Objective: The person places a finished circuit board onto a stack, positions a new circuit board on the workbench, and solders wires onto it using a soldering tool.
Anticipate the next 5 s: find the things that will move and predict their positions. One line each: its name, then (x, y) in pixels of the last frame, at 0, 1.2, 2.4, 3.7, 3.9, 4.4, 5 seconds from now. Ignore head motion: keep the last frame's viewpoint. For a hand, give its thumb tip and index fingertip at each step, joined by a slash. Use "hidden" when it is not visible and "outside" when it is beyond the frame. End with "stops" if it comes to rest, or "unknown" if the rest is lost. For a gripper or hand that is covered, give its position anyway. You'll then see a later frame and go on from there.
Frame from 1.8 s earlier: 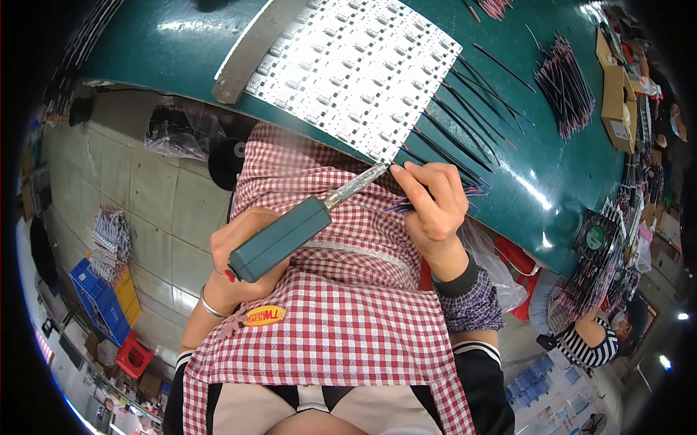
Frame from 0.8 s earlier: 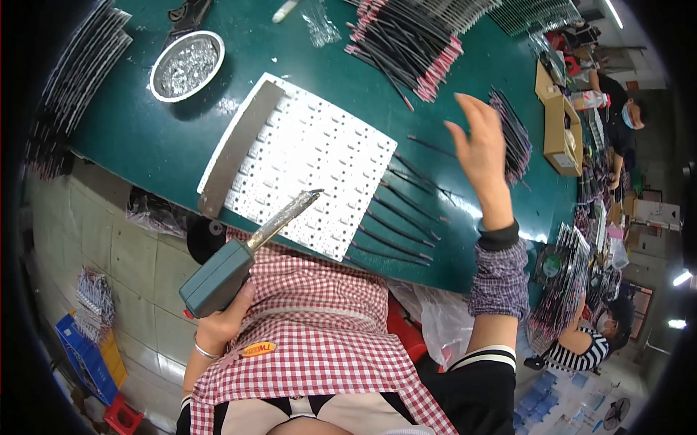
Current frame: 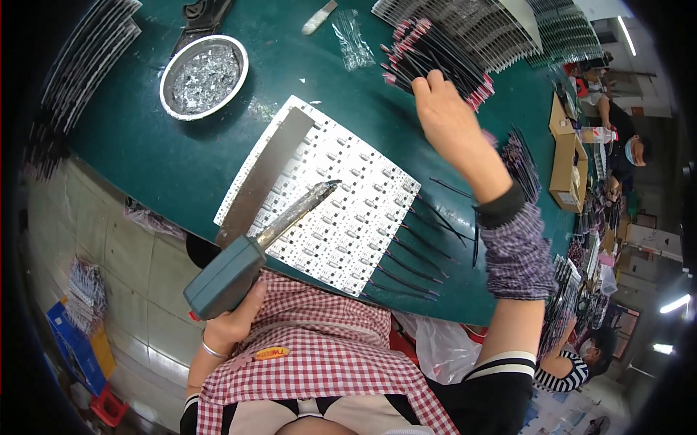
green soldering gun: (236, 269) (321, 212) (327, 223) (276, 201) (286, 208) (329, 230) (296, 229)
bunch of red-tipped black wires: (433, 87) (440, 214) (439, 215) (441, 212) (441, 213) (441, 212) (450, 222)
left hand: (259, 289)/(251, 266) (326, 246)/(322, 229) (320, 247)/(321, 232) (303, 250)/(288, 204) (307, 256)/(295, 210) (327, 256)/(326, 240) (311, 262)/(305, 239)
right hand: (428, 103)/(422, 92) (414, 204)/(407, 182) (410, 203)/(405, 184) (406, 204)/(406, 187) (407, 202)/(405, 187) (405, 201)/(405, 186) (420, 215)/(419, 189)

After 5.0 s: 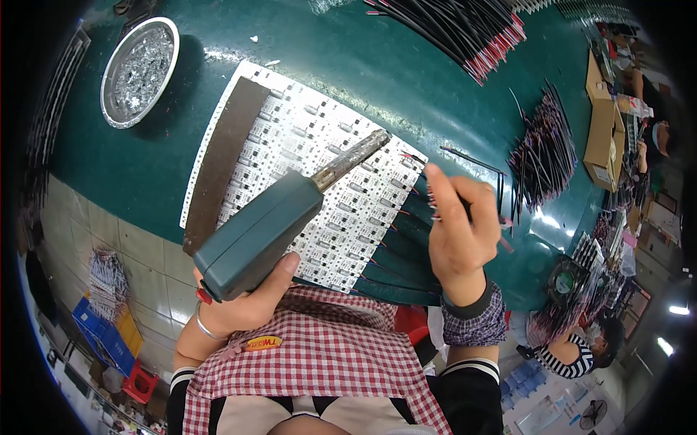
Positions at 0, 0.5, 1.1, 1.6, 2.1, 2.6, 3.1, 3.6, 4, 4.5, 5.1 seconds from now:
green soldering gun: (272, 224) (284, 231) (302, 234) (297, 238) (287, 241) (299, 246) (294, 241) (272, 242) (265, 241) (283, 249) (285, 249)
bunch of red-tipped black wires: (468, 214) (448, 220) (447, 215) (449, 215) (447, 214) (448, 215) (448, 214) (449, 216) (444, 221) (437, 234) (437, 234)
left hand: (293, 262)/(284, 236) (295, 265)/(291, 247) (301, 264)/(299, 246) (297, 269)/(296, 255) (290, 271)/(287, 259) (292, 271)/(294, 256) (293, 272)/(294, 256) (289, 279)/(284, 261) (284, 274)/(273, 248) (289, 281)/(286, 260) (290, 280)/(288, 257)
right hand: (432, 197)/(429, 169) (419, 204)/(407, 170) (415, 198)/(405, 171) (413, 194)/(407, 173) (408, 194)/(405, 176) (407, 193)/(403, 175) (407, 194)/(403, 178) (408, 195)/(405, 179) (426, 214)/(415, 172) (404, 208)/(400, 187) (403, 210)/(399, 189)

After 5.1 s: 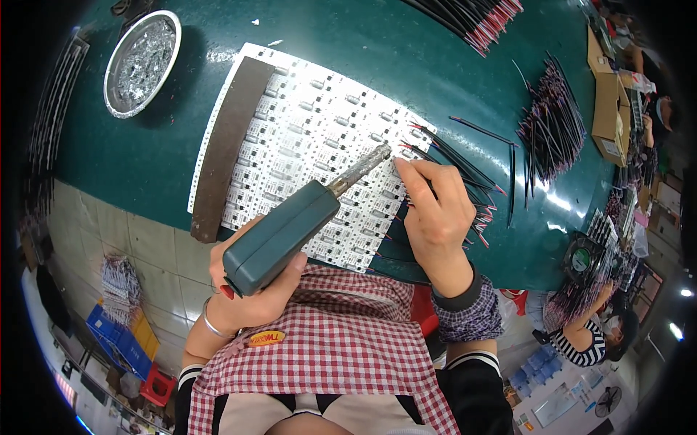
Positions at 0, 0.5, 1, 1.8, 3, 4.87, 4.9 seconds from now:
green soldering gun: (291, 228) (301, 232) (294, 236) (293, 242) (276, 246) (294, 255) (294, 255)
bunch of red-tipped black wires: (448, 206) (447, 205) (448, 206) (448, 206) (440, 222) stops
left hand: (297, 261)/(295, 236) (298, 261)/(297, 244) (296, 267)/(295, 249) (290, 270)/(293, 255) (286, 280)/(280, 256) (291, 277)/(292, 263) (291, 276)/(291, 263)
right hand: (411, 184)/(404, 161) (409, 185)/(403, 162) (414, 182)/(405, 164) (415, 182)/(404, 166) (410, 203)/(399, 165) (406, 202)/(395, 183) (405, 202)/(395, 183)

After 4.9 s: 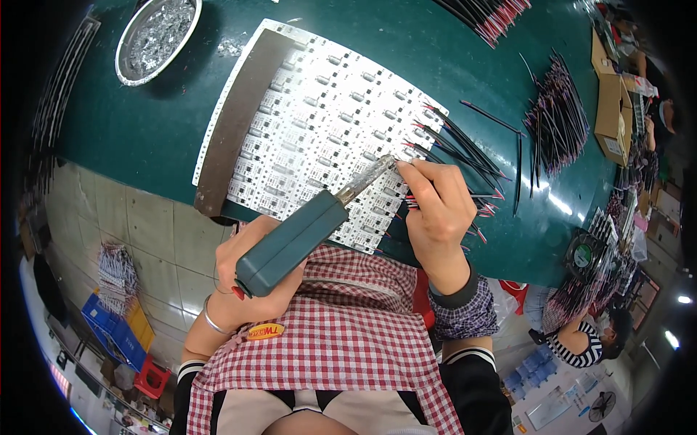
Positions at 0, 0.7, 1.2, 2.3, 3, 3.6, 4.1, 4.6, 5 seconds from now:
green soldering gun: (301, 234) (298, 238) (268, 237) (292, 237) (290, 241) (287, 246) (297, 248) (268, 249) (266, 248)
bunch of red-tipped black wires: (448, 208) (448, 205) (455, 209) (438, 220) (436, 216) (437, 216) (439, 216) (442, 215) (434, 224)
left hand: (295, 256)/(298, 241) (294, 260)/(296, 248) (282, 265)/(278, 247) (291, 266)/(292, 249) (291, 265)/(290, 251) (290, 270)/(290, 256) (292, 269)/(292, 254) (282, 273)/(279, 257) (282, 276)/(278, 263)
right hand: (415, 184)/(405, 164) (411, 183)/(405, 165) (416, 189)/(408, 162) (413, 204)/(399, 173) (407, 197)/(398, 174) (412, 203)/(396, 176) (413, 203)/(397, 177) (413, 193)/(409, 178) (412, 212)/(399, 171)

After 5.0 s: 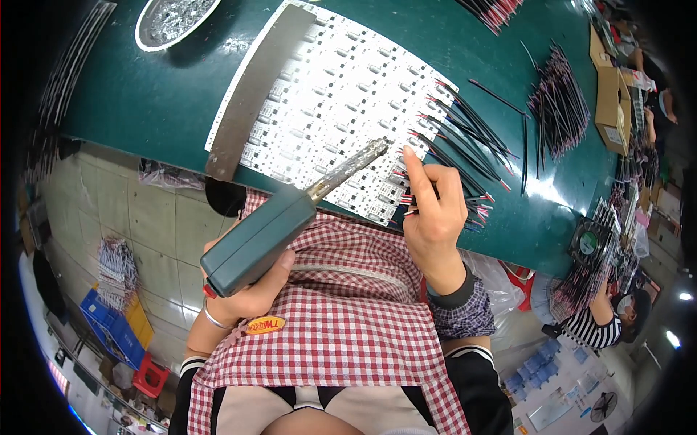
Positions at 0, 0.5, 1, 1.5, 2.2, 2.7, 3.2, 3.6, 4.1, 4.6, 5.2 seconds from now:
green soldering gun: (270, 229) (283, 229) (295, 230) (288, 235) (286, 238) (283, 241) (264, 238) (269, 238) (289, 242) (283, 249) (281, 249)
bunch of red-tipped black wires: (444, 204) (442, 210) (436, 208) (435, 208) (436, 207) (438, 208) (438, 201) (435, 216) (430, 223) stops
left hand: (285, 260)/(283, 245) (289, 259)/(287, 239) (293, 257)/(294, 239) (290, 257)/(289, 244) (288, 263)/(287, 250) (288, 263)/(288, 250) (282, 266)/(283, 264) (282, 265)/(282, 261) (290, 267)/(287, 252) (287, 267)/(285, 255) (284, 270)/(285, 259)
right hand: (421, 194)/(408, 149) (416, 194)/(404, 161) (409, 199)/(401, 165) (408, 197)/(398, 165) (412, 198)/(399, 168) (414, 197)/(400, 169) (411, 185)/(399, 145) (408, 204)/(396, 171) (406, 204)/(391, 182) stops

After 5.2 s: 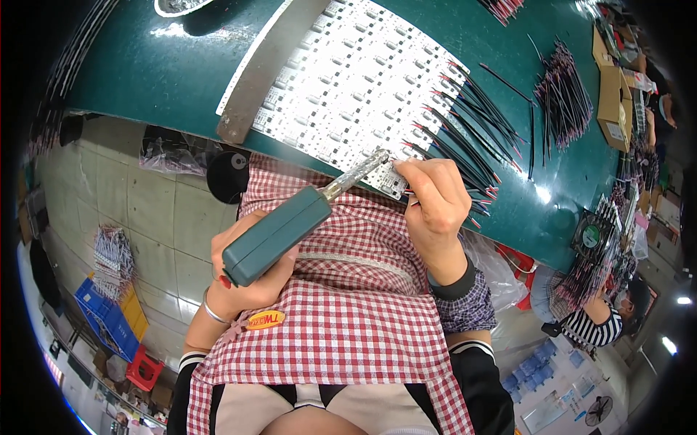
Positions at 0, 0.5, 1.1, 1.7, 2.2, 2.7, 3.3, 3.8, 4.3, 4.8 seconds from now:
green soldering gun: (286, 227) (294, 226) (265, 225) (275, 225) (289, 227) (287, 231) (292, 228) (291, 228) (257, 223) (292, 228)
left hand: (289, 251)/(290, 237) (292, 250)/(292, 238) (284, 254)/(278, 244) (286, 254)/(284, 241) (290, 254)/(288, 235) (291, 251)/(289, 236) (291, 251)/(288, 238) (291, 251)/(288, 238) (275, 251)/(271, 229) (290, 250)/(288, 234)
right hand: (416, 187)/(404, 163) (417, 182)/(402, 160) (418, 170)/(425, 136) (412, 194)/(400, 165) (414, 195)/(394, 169) unknown

